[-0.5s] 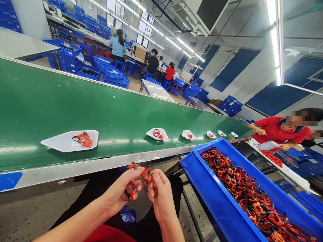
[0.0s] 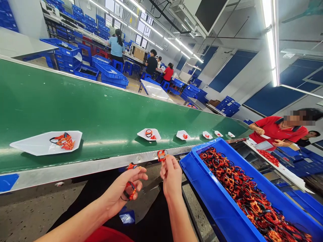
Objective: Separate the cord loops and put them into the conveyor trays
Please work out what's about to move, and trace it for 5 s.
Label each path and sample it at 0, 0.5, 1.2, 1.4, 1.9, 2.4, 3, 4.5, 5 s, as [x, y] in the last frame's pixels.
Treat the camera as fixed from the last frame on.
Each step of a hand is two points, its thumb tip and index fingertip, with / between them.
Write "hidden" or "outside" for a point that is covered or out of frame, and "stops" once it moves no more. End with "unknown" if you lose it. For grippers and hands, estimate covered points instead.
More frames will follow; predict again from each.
red and black cord loop: [162, 155] [177, 136] [19, 134] stops
red and black cord loop: [130, 191] [126, 188] [143, 182] [149, 178] [148, 178] [167, 145] hidden [178, 135] [178, 135]
bunch of red and black cord loops: hidden hidden hidden hidden hidden hidden hidden [228, 176] [246, 176]
left hand: [141, 168]/[145, 170] [133, 159]/[141, 166] [139, 168]/[145, 172] [144, 172]/[151, 179] [143, 172]/[149, 178] [138, 167]/[141, 172] [132, 166]/[131, 164] unknown
right hand: [167, 156]/[164, 160] [171, 136]/[177, 130] [150, 181]/[146, 188] [155, 179]/[149, 182] [156, 181]/[149, 183] [169, 148]/[168, 150] unknown

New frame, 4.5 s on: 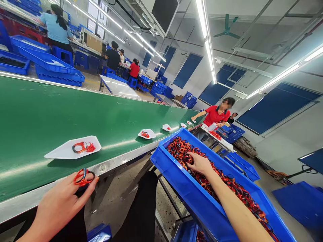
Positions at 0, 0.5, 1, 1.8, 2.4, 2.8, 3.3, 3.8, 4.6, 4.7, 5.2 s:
bunch of red and black cord loops: [190, 159] [200, 155] [193, 147] [49, 156] [51, 177] [76, 192] [79, 193] [79, 193] [73, 202] [72, 203] [72, 205]
red and black cord loop: hidden hidden hidden hidden [108, 154] [120, 162] [117, 158] [117, 158] [107, 158] [106, 158] [104, 157]
right hand: [187, 162]/[186, 153] [198, 147]/[197, 148] [192, 140]/[191, 143] [55, 171]/[35, 144] [113, 152]/[115, 136] [131, 160]/[129, 147] [132, 158]/[135, 143] [132, 156]/[133, 141] [109, 163]/[109, 152] stops

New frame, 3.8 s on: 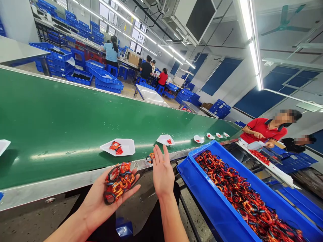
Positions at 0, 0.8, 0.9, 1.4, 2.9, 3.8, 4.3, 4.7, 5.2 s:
bunch of red and black cord loops: [120, 182] [116, 187] [115, 188] [115, 189] [118, 191] [117, 190] [120, 203] [123, 200] [123, 198]
red and black cord loop: [150, 159] [140, 156] [139, 156] [140, 154] [41, 152] stops
red and black cord loop: hidden hidden hidden hidden [141, 173] [169, 143] stops
red and black cord loop: hidden hidden hidden hidden hidden hidden hidden [146, 171] [154, 168]
left hand: [119, 170]/[126, 165] [116, 173]/[124, 169] [114, 174]/[123, 171] [115, 175]/[122, 171] [119, 174]/[126, 169] [118, 173]/[127, 170] [127, 177]/[133, 179] [128, 176]/[134, 176] [128, 176]/[135, 175]
right hand: [164, 159]/[165, 145] [141, 161]/[142, 151] [140, 160]/[141, 151] [141, 161]/[142, 151] [143, 176]/[143, 164] [159, 153]/[161, 145] [127, 184]/[120, 181] [150, 170]/[147, 168] [156, 168]/[155, 167]

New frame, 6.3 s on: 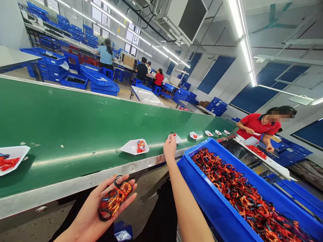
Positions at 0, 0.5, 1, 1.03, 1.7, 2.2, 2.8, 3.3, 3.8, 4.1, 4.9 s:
bunch of red and black cord loops: [115, 200] [116, 199] [114, 202] [114, 202] [114, 201] [114, 202] [114, 202] [111, 202] [113, 200] [113, 204] [121, 196]
red and black cord loop: [173, 136] [159, 143] stops
red and black cord loop: hidden [124, 189] [133, 187] [134, 187] [143, 184] [143, 187] [147, 183] [164, 141] [162, 144] stops
left hand: [119, 179]/[125, 176] [118, 178]/[125, 174] [119, 178]/[128, 174] [119, 178]/[128, 175] [120, 179]/[129, 175] [120, 179]/[129, 176] [120, 179]/[129, 176] [116, 177]/[125, 175] [116, 177]/[125, 174] [118, 178]/[126, 176] [125, 181]/[130, 181]
right hand: [166, 139]/[168, 134] [137, 187]/[133, 177] [140, 189]/[136, 190] [141, 188]/[137, 190] [148, 186]/[145, 187] [143, 189]/[141, 189] [148, 180]/[146, 178] [163, 144]/[163, 142] [147, 165]/[144, 160] [109, 222]/[111, 192] [139, 188]/[138, 192]

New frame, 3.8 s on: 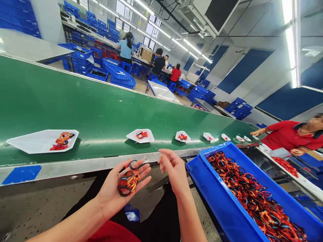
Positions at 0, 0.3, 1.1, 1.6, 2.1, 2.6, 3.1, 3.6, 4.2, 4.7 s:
bunch of red and black cord loops: [129, 182] [130, 185] [136, 180] [138, 184] [137, 184] [138, 185] [136, 182] [130, 177] [136, 179] [135, 182]
red and black cord loop: hidden hidden [148, 179] [146, 181] [144, 182] [171, 173] [172, 158] [180, 135] stops
red and black cord loop: hidden hidden hidden hidden hidden hidden hidden hidden [148, 176] [165, 173]
left hand: [132, 162]/[140, 161] [134, 163]/[141, 163] [140, 167]/[144, 168] [145, 175]/[146, 175] [143, 174]/[145, 174] [145, 172]/[148, 173] [141, 170]/[144, 168] [133, 166]/[139, 163] [138, 168]/[144, 164] [140, 170]/[143, 167]
right hand: [162, 156]/[158, 151] [126, 199]/[129, 174] [154, 176]/[151, 180] [149, 181]/[147, 182] [147, 186]/[145, 184] [173, 175]/[169, 175] [173, 159]/[170, 161] [177, 139]/[179, 136] [153, 175]/[151, 173] [165, 177]/[165, 183]

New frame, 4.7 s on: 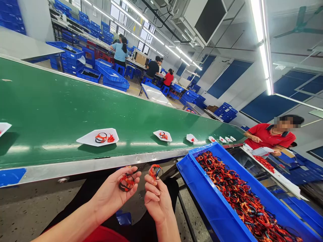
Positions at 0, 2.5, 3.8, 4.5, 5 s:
red and black cord loop: [155, 171] [175, 138] stops
red and black cord loop: hidden [146, 178] [146, 178] [143, 176] [158, 158]
left hand: [132, 170]/[135, 168] [143, 179]/[140, 173] [141, 176]/[141, 173] [139, 174]/[143, 170] [138, 171]/[141, 163]
right hand: [156, 176]/[157, 182] [151, 174]/[147, 171] [151, 179]/[148, 174] [148, 185]/[152, 173] [158, 165]/[155, 164]

